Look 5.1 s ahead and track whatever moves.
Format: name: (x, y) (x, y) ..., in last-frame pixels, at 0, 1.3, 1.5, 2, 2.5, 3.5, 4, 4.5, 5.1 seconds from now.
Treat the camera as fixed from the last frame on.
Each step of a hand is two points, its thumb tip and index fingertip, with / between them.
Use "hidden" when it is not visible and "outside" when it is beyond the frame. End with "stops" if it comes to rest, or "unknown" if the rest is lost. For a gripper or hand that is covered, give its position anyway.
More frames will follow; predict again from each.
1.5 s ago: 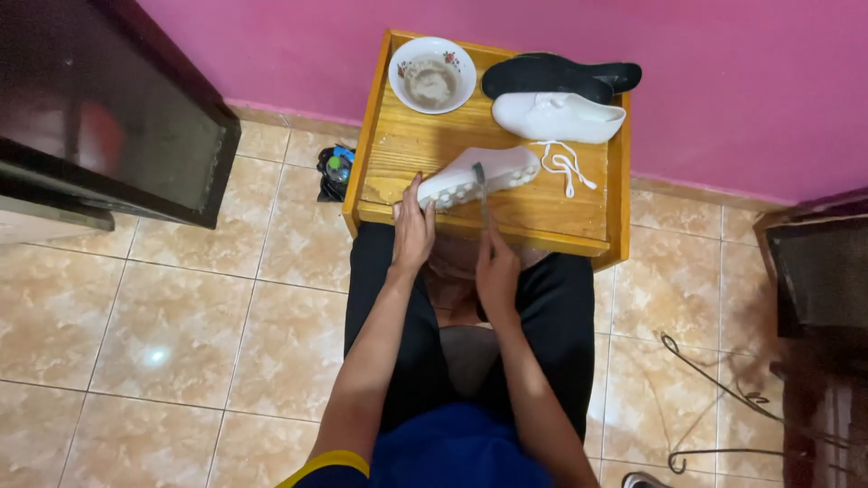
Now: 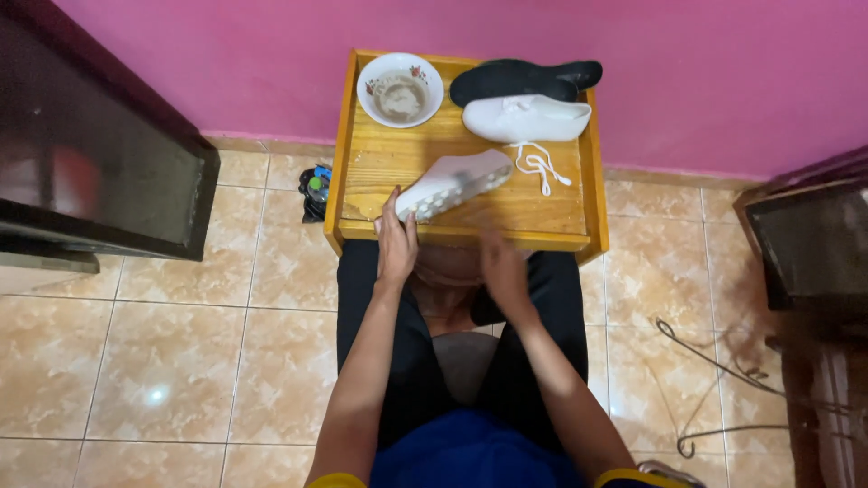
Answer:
small scrubbing toothbrush: (476, 206) (467, 208) (476, 207) (471, 204) (446, 219) (517, 187) (516, 184) (503, 193) (509, 187)
right hand: (483, 242)/(481, 238) (473, 242)/(468, 231) (478, 234)/(477, 216) (473, 239)/(475, 220) (455, 251)/(451, 239) (519, 214)/(520, 193) (518, 207)/(518, 188) (503, 224)/(505, 201) (513, 217)/(514, 195)

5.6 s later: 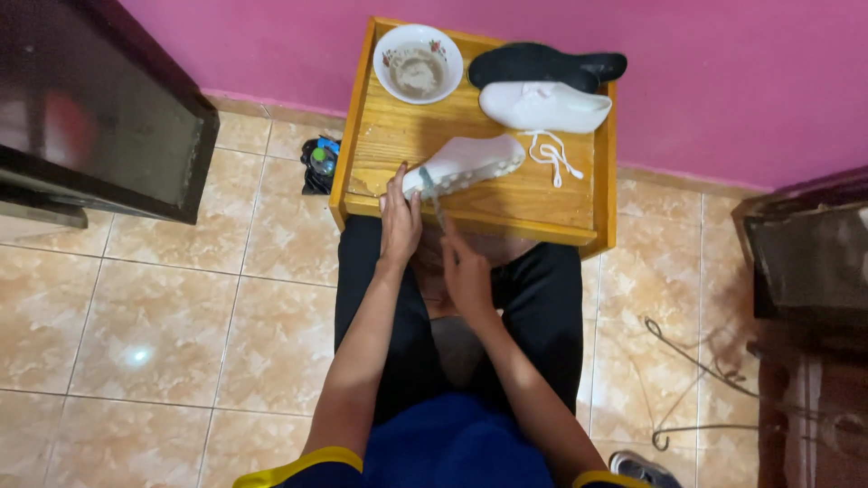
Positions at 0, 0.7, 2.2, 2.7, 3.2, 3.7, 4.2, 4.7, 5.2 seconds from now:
small scrubbing toothbrush: (437, 203) (463, 194) (472, 186) (506, 176) (520, 175) (534, 179) (532, 174) (452, 194) (459, 188)
right hand: (448, 245)/(441, 226) (466, 236)/(466, 219) (474, 225)/(478, 203) (503, 208)/(504, 203) (519, 202)/(519, 177) (533, 206)/(535, 187) (529, 203)/(533, 184) (463, 234)/(463, 220) (463, 232)/(466, 211)

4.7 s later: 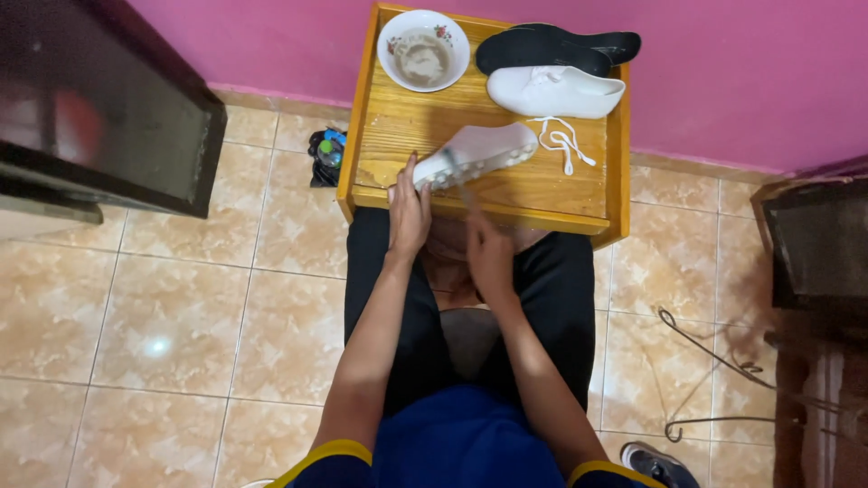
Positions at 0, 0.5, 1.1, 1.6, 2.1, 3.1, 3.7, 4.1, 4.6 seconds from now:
small scrubbing toothbrush: (461, 184) (468, 178) (461, 193) (492, 173) (503, 171) (499, 177) (518, 176) (535, 166) (543, 177)
right hand: (472, 225)/(472, 211) (472, 223)/(475, 201) (460, 230)/(457, 217) (493, 211)/(492, 190) (503, 211)/(508, 188) (499, 212)/(497, 200) (520, 208)/(518, 195) (534, 198)/(536, 177) (546, 204)/(548, 185)

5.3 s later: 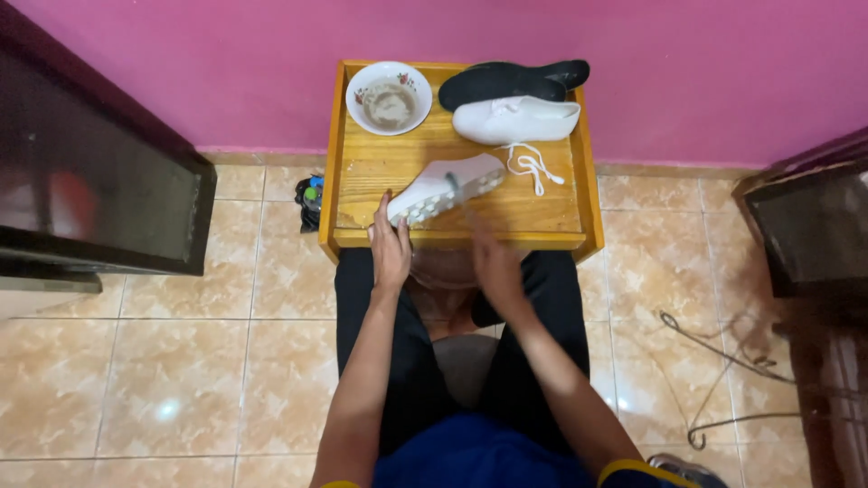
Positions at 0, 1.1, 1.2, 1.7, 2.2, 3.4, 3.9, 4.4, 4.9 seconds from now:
small scrubbing toothbrush: (464, 205) (442, 211) (469, 201) (440, 214) (433, 218) (429, 221) (496, 194) (519, 192) (525, 196)
right hand: (471, 237)/(468, 226) (452, 252)/(448, 242) (474, 241)/(471, 235) (449, 255)/(445, 223) (445, 259)/(440, 240) (442, 259)/(437, 232) (504, 230)/(502, 221) (522, 216)/(521, 200) (535, 218)/(527, 207)

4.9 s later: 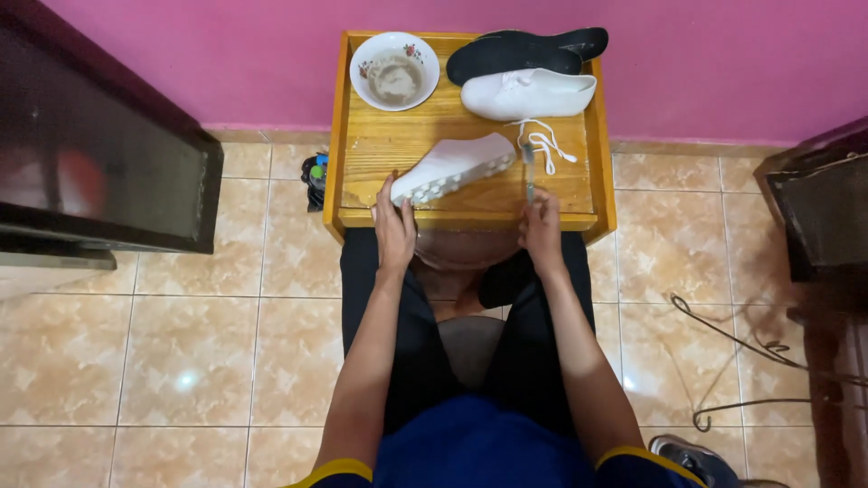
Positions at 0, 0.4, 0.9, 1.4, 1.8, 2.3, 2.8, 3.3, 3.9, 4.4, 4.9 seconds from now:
small scrubbing toothbrush: (529, 179) (521, 164) (511, 167) (511, 164) (447, 205) (429, 212) (468, 189) (502, 173) (465, 191) (443, 199) (434, 206)
right hand: (539, 201)/(531, 190) (522, 191)/(519, 169) (513, 198)/(509, 167) (514, 195)/(513, 166) (451, 239)/(446, 218) (435, 243)/(428, 218) (470, 220)/(462, 215) (505, 202)/(503, 176) (469, 223)/(467, 201) (454, 231)/(449, 206) (447, 235)/(442, 213)

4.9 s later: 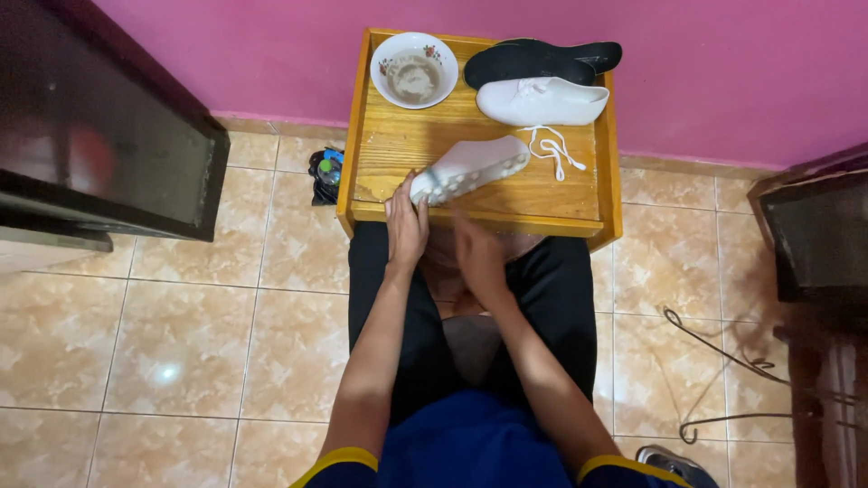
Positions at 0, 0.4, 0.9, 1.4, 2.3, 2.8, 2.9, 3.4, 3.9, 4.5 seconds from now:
small scrubbing toothbrush: (446, 203) (452, 204) (480, 186) (531, 168) (465, 193) (478, 191) (429, 210) (445, 202) (529, 170) (523, 176)
right hand: (457, 233)/(454, 211) (456, 236)/(452, 218) (483, 219)/(477, 195) (536, 192)/(535, 165) (461, 223)/(459, 199) (478, 223)/(472, 217) (440, 243)/(430, 222) (449, 229)/(447, 212) (528, 198)/(526, 172) (519, 194)/(517, 184)

